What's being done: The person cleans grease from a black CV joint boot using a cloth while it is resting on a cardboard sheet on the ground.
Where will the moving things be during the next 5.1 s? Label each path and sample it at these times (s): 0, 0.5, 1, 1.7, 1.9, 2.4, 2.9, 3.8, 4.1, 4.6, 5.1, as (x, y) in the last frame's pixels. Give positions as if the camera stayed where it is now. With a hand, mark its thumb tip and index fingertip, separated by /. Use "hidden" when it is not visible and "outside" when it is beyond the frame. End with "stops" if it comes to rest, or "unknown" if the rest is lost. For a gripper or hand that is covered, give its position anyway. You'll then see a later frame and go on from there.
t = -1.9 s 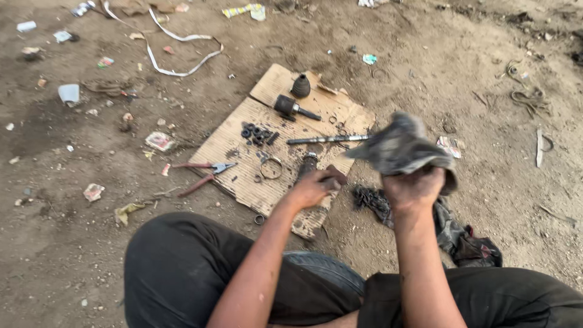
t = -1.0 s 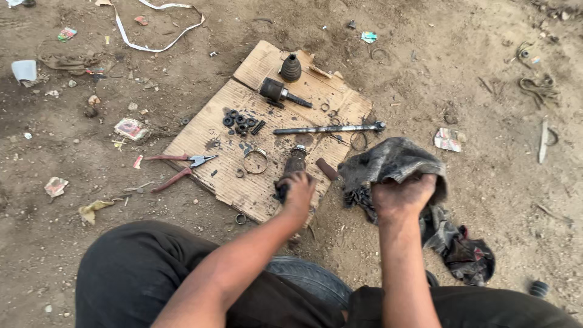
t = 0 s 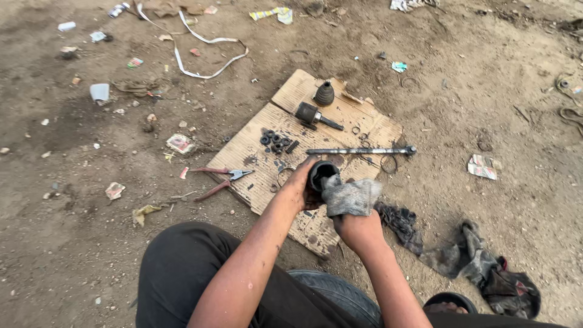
black ribbed CV joint boot with clamp: (322, 175) (323, 181) (325, 172) (327, 171) (318, 169) (322, 175) (309, 162) (330, 178) (350, 166) (351, 179) (357, 175)
grey wiping cloth: (351, 196) (346, 199) (349, 197) (343, 200) (333, 198) (321, 232) (338, 204) (329, 228) (339, 225) (349, 212) (333, 251)
left hand: (313, 157)/(326, 177) (322, 164)/(317, 172) (326, 160)/(327, 176) (324, 154)/(329, 160) (313, 147)/(324, 154) (314, 156)/(326, 154) (292, 141)/(309, 142) (328, 157)/(335, 161) (339, 139)/(356, 148) (372, 161)/(364, 162) (354, 161)/(373, 153)
right hand: (335, 215)/(338, 204) (331, 212)/(336, 207) (334, 211)/(343, 215) (333, 211)/(329, 210) (326, 209)/(322, 206) (337, 207)/(325, 205) (349, 193)/(336, 193) (333, 204)/(329, 200) (359, 194)/(341, 192) (344, 209)/(340, 206) (359, 205)/(342, 202)

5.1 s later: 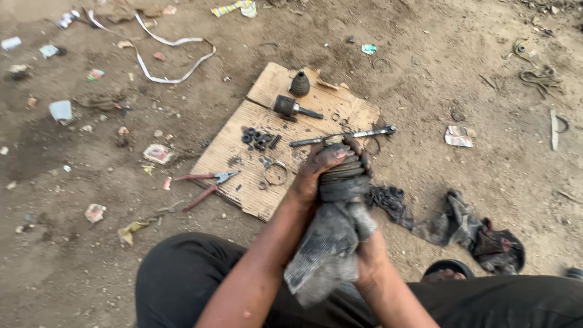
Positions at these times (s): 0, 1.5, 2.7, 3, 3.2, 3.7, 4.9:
black ribbed CV joint boot with clamp: (343, 171) (297, 154) (305, 168) (312, 177) (314, 182) (313, 183) (330, 165)
grey wiping cloth: (328, 248) (338, 186) (340, 182) (328, 196) (327, 196) (326, 197) (345, 182)
left hand: (338, 157)/(357, 147) (269, 132)/(296, 135) (287, 138)/(305, 148) (307, 157)/(311, 160) (316, 163)/(316, 169) (316, 168)/(317, 173) (318, 147)/(320, 152)
right hand: (348, 199)/(332, 198) (347, 197)/(344, 186) (327, 193)/(336, 174) (318, 213)/(322, 207) (321, 210)/(319, 196) (321, 211)/(322, 202) (342, 192)/(340, 187)

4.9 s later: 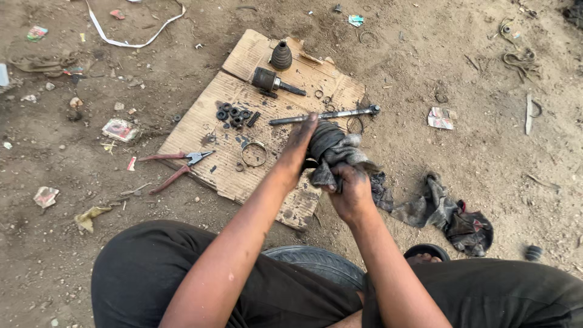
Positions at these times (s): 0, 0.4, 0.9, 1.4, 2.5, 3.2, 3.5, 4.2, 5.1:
black ribbed CV joint boot with clamp: (325, 140) (316, 141) (328, 128) (348, 137) (284, 101) (280, 105) (282, 110) (283, 112) (312, 149)
grey wiping cloth: (341, 159) (330, 160) (336, 173) (362, 171) (329, 156) (346, 150) (342, 153) (342, 153) (339, 163)
left hand: (312, 121)/(314, 126) (325, 117)/(322, 136) (326, 118)/(338, 106) (337, 128)/(330, 124) (258, 84)/(274, 78) (244, 83)/(289, 82) (245, 88)/(292, 86) (247, 90)/(288, 90) (322, 132)/(330, 136)
right hand: (337, 169)/(335, 164) (317, 176)/(308, 169) (332, 172)/(325, 159) (350, 173)/(346, 166) (344, 168)/(345, 164) (347, 162)/(348, 151) (347, 156)/(354, 141) (362, 151)/(361, 138) (364, 142)/(362, 138)

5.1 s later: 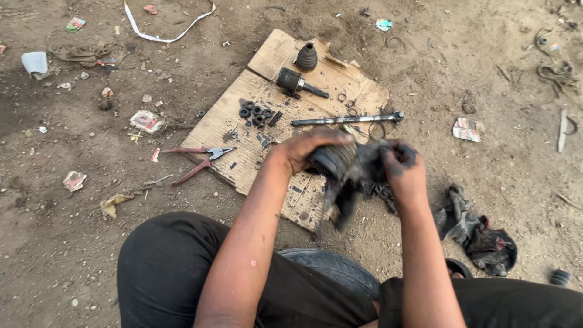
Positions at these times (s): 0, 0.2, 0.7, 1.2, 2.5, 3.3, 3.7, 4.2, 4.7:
black ribbed CV joint boot with clamp: (332, 158) (317, 138) (316, 136) (314, 135) (307, 135) (310, 139) stops
grey wiping cloth: (357, 173) (341, 153) (335, 164) (340, 165) (319, 160) (323, 162) stops
small black greasy rag: (383, 194) (383, 194) (383, 194) (383, 194) (383, 194) (383, 194) (383, 194) (383, 194) (383, 177)
left hand: (344, 141)/(350, 146) (320, 113)/(329, 117) (318, 112)/(323, 117) (316, 111)/(324, 116) (308, 111)/(315, 114) (313, 113)/(319, 117) (315, 116)/(322, 120) stops
right hand: (384, 154)/(382, 150) (384, 153)/(382, 144) (351, 164)/(354, 147) (359, 162)/(361, 157) (382, 199)/(377, 186) (371, 214)/(367, 185) (386, 190)/(383, 172) (392, 204)/(409, 184) (409, 201)/(406, 196)

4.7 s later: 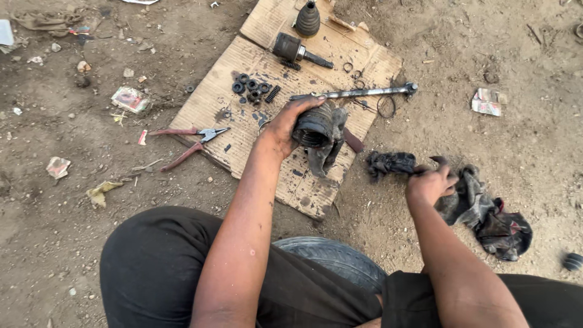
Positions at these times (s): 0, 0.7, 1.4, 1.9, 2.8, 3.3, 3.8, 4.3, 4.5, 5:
black ribbed CV joint boot with clamp: (314, 126) (313, 126) (318, 117) (324, 118) (326, 114) (304, 101) (287, 96) (315, 108) (321, 116) (329, 125)
grey wiping cloth: (328, 146) (326, 150) (327, 143) (332, 150) (359, 152) (360, 155) (373, 125) (391, 137) (328, 132) (314, 162)
small black greasy rag: (392, 164) (399, 168) (408, 175) stops
left hand: (318, 100)/(323, 104) (318, 101)/(322, 106) (296, 88)/(316, 97) (304, 95)/(333, 100) (315, 83)/(331, 92) (287, 71)/(311, 80) (261, 75)/(289, 78) (294, 75)/(316, 88) (311, 81)/(324, 99) (337, 110)/(329, 119)
right hand: (415, 183)/(412, 177) (417, 173)/(450, 144) (356, 149)/(355, 121) (359, 143)/(346, 114) (373, 143)/(376, 121) (376, 163)/(381, 149) (418, 128)/(416, 114) (389, 117)/(392, 111) (331, 148)/(330, 133) (319, 177)/(323, 165)

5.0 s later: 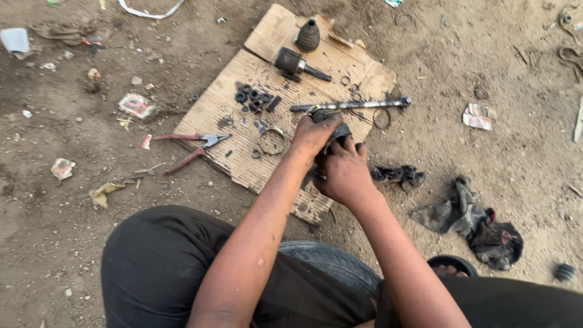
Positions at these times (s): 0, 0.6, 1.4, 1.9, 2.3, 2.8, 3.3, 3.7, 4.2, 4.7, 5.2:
black ribbed CV joint boot with clamp: (332, 130) (334, 128) (370, 85) (357, 100) (353, 116) (376, 86) (351, 98) (370, 92) (304, 76) (322, 91) (340, 98)
grey wiping cloth: (316, 167) (322, 166) (342, 158) (383, 123) (322, 178) (337, 154) (398, 125) (385, 136) (344, 111) (380, 112) (355, 127)
left hand: (340, 116)/(332, 124) (343, 115)/(330, 122) (368, 107)/(371, 61) (358, 102)/(364, 101) (353, 127)/(371, 98) (366, 112)/(367, 83) (363, 106)/(349, 108) (367, 116)/(381, 95) (295, 74)/(306, 62) (299, 75)/(321, 75) (322, 84)/(348, 91)
right hand: (320, 182)/(325, 170) (319, 177)/(327, 166) (444, 117)/(394, 150) (334, 158)/(334, 149) (364, 152)/(360, 175) (412, 121)/(386, 135) (337, 153)/(333, 150) (409, 120)/(388, 153) (382, 123)/(378, 102) (392, 119)/(425, 77) (357, 126)/(370, 91)

